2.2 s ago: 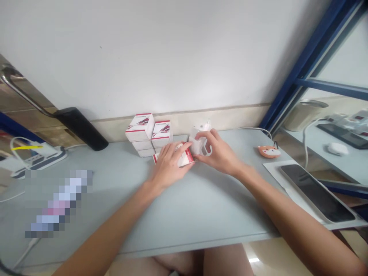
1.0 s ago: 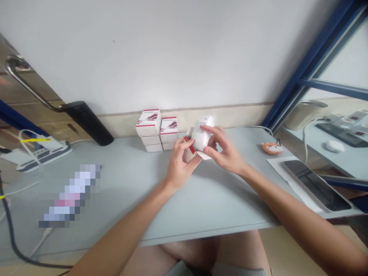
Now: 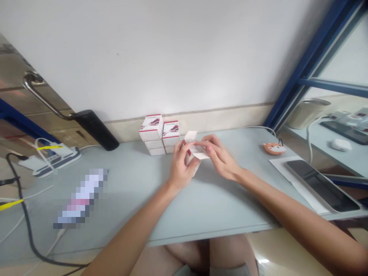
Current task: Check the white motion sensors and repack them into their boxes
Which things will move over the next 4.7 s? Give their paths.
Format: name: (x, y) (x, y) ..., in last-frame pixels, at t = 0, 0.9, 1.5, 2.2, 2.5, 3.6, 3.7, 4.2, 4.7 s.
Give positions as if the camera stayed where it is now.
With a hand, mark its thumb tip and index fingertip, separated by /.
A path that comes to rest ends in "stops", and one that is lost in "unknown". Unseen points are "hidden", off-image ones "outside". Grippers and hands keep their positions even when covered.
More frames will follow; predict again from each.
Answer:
white and red sensor box: (193, 153) (196, 159) (196, 160) (197, 159) (197, 159) (184, 141) (191, 136) (166, 124) (167, 126)
white and red sensor box: (171, 133) (171, 133) (171, 133) (171, 133) (171, 133) (171, 133) (171, 133) (171, 133) (168, 141)
left hand: (198, 157)/(193, 142) (205, 158)/(192, 143) (203, 158)/(196, 143) (201, 157)/(196, 146) (201, 158)/(196, 146) (159, 138)/(160, 135) (151, 136)/(145, 132) (154, 135)/(147, 130) (153, 136)/(148, 131)
right hand: (208, 149)/(195, 148) (204, 149)/(202, 136) (202, 152)/(196, 150) (203, 151)/(197, 148) (204, 154)/(197, 146) (194, 166)/(194, 145) (197, 156)/(198, 138) (167, 139)/(166, 124) (169, 137)/(167, 122)

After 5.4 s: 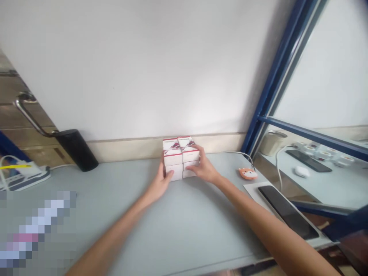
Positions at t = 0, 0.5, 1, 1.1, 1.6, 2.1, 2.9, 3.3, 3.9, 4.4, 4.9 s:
white and red sensor box: (189, 149) (217, 143) stops
white and red sensor box: (173, 151) (202, 144) (204, 143) (204, 143) (198, 145) (168, 172) (176, 176) (179, 180) (178, 176) (175, 175) (171, 172)
white and red sensor box: (174, 168) (206, 157) (200, 154) stops
white and red sensor box: (176, 176) (205, 166) (202, 166) stops
white and red sensor box: (190, 165) (218, 157) stops
white and red sensor box: (190, 173) (214, 165) (217, 166) stops
small white mounting bracket: hidden hidden hidden hidden hidden hidden hidden hidden (182, 173) (180, 176) (194, 164)
left hand: (173, 167)/(166, 154) (201, 153)/(191, 144) (191, 170)/(191, 162) (180, 179)/(183, 173) (170, 184)/(175, 179) (168, 174)/(164, 161) (177, 189)/(179, 174) (173, 191)/(185, 185) (172, 186)/(177, 166) (166, 183)/(179, 170) (162, 180)/(173, 164)
right hand: (188, 168)/(191, 146) (213, 158)/(226, 140) (219, 157)/(228, 139) (215, 158)/(216, 141) (204, 157)/(202, 149) (177, 194)/(180, 173) (192, 175)/(188, 167) (204, 164)/(196, 162) (192, 176)/(188, 174) (183, 184)/(182, 173) (192, 169)/(195, 168)

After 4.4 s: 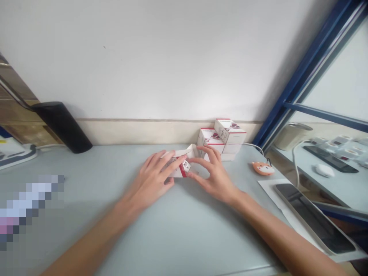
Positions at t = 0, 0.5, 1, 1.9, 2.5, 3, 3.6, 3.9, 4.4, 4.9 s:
white and red sensor box: (179, 164) (174, 160) (172, 161) (174, 166) (174, 161) (172, 164) (177, 171) (172, 167) (160, 164) (141, 156)
small white mounting bracket: (186, 166) (204, 152) (190, 173) stops
left hand: (168, 172)/(184, 158) (163, 169)/(177, 151) (160, 169)/(175, 157) (166, 174)/(182, 165) (163, 169)/(174, 155) (164, 174)/(186, 160) (170, 183)/(190, 176) (167, 177)/(184, 162) (158, 175)/(171, 154) (158, 158)/(162, 151)
right hand: (189, 175)/(188, 162) (201, 158)/(203, 158) (199, 166)/(196, 166) (186, 182)/(181, 174) (204, 165)/(205, 165) (194, 172)/(188, 171) (194, 174)/(194, 177) (197, 169)/(193, 171) (222, 146)/(216, 152) (222, 146)/(217, 152)

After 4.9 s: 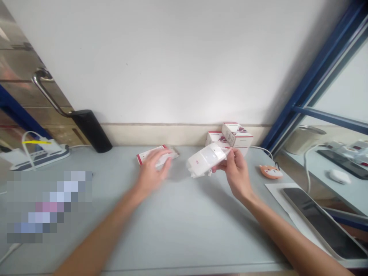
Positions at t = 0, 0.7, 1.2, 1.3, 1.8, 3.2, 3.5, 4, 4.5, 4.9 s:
white motion sensor with antenna: (204, 160) (178, 163) (181, 170) (182, 172) (193, 179) (189, 182) (189, 181) (187, 179) (179, 166) (175, 163)
clear plastic bag: (208, 159) (205, 129) (194, 150) stops
left hand: (170, 158)/(174, 152) (177, 162)/(181, 156) (176, 163)/(183, 161) (177, 166)/(186, 162) (185, 172)/(202, 175) (184, 171)/(197, 176) (183, 172)/(195, 176) (182, 170)/(193, 172) (173, 162)/(183, 159) (169, 157)/(178, 154)
right hand: (229, 149)/(224, 154) (214, 137)/(210, 135) (199, 159)/(195, 153) (197, 159)/(192, 159) (239, 131)/(233, 139) (266, 121)/(264, 133) (263, 125)/(265, 135) (210, 157)/(218, 167) (210, 154)/(206, 156) (200, 166)/(195, 159)

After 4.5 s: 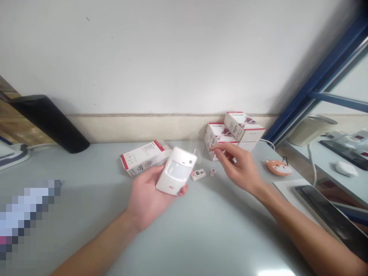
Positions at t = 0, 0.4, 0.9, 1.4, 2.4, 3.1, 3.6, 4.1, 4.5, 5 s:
white motion sensor with antenna: (176, 171) (171, 167) (162, 161) (173, 174) (180, 184) (179, 177) (180, 176) (184, 183) (189, 182) (191, 173)
clear plastic bag: (194, 146) (194, 146) (200, 150) (216, 152) (220, 158) (206, 144) (205, 149) (208, 164) (207, 159) (197, 158)
left hand: (168, 166)/(181, 162) (161, 160)/(174, 156) (156, 157)/(165, 149) (164, 164)/(180, 163) (171, 172)/(191, 169) (170, 169)/(183, 158) (174, 169)/(182, 160) (175, 167)/(191, 170) (184, 179)/(194, 166) (188, 186)/(189, 165)
right hand: (215, 153)/(209, 155) (201, 167)/(195, 159) (218, 153)/(208, 148) (238, 137)/(232, 140) (236, 139)/(234, 140) (241, 136)/(221, 131) (202, 170)/(185, 170) (197, 193)/(185, 176) (195, 179)/(192, 167) (189, 187)/(188, 169)

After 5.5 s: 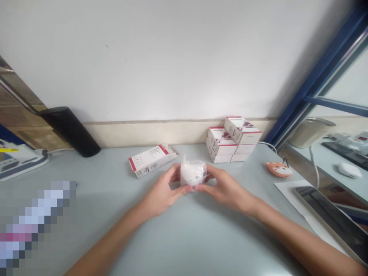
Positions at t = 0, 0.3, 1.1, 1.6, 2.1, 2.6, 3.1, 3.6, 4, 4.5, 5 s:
white motion sensor with antenna: (193, 174) (193, 179) (186, 173) (180, 166) (181, 167) (182, 167) (196, 174) (189, 182) (181, 185) (182, 192) (185, 176)
clear plastic bag: (193, 169) (193, 175) (186, 170) (185, 169) (185, 168) (185, 168) (199, 173) (191, 180) (180, 188) (180, 192) (185, 176)
left hand: (194, 188)/(192, 165) (198, 195)/(193, 174) (187, 176)/(189, 169) (173, 161)/(178, 155) (176, 162)/(178, 151) (177, 163)/(178, 149) (187, 185)/(192, 164) (189, 187)/(195, 166) (179, 169)/(190, 166) (175, 164)/(188, 181) (150, 148)/(167, 157)
right hand: (194, 188)/(193, 176) (194, 191)/(196, 188) (197, 191)/(193, 172) (206, 168)/(205, 155) (203, 167)/(204, 159) (201, 169)/(201, 160) (209, 168)/(215, 172) (206, 167)/(206, 171) (206, 174)/(207, 178) (206, 190)/(191, 176) (208, 173)/(197, 162)

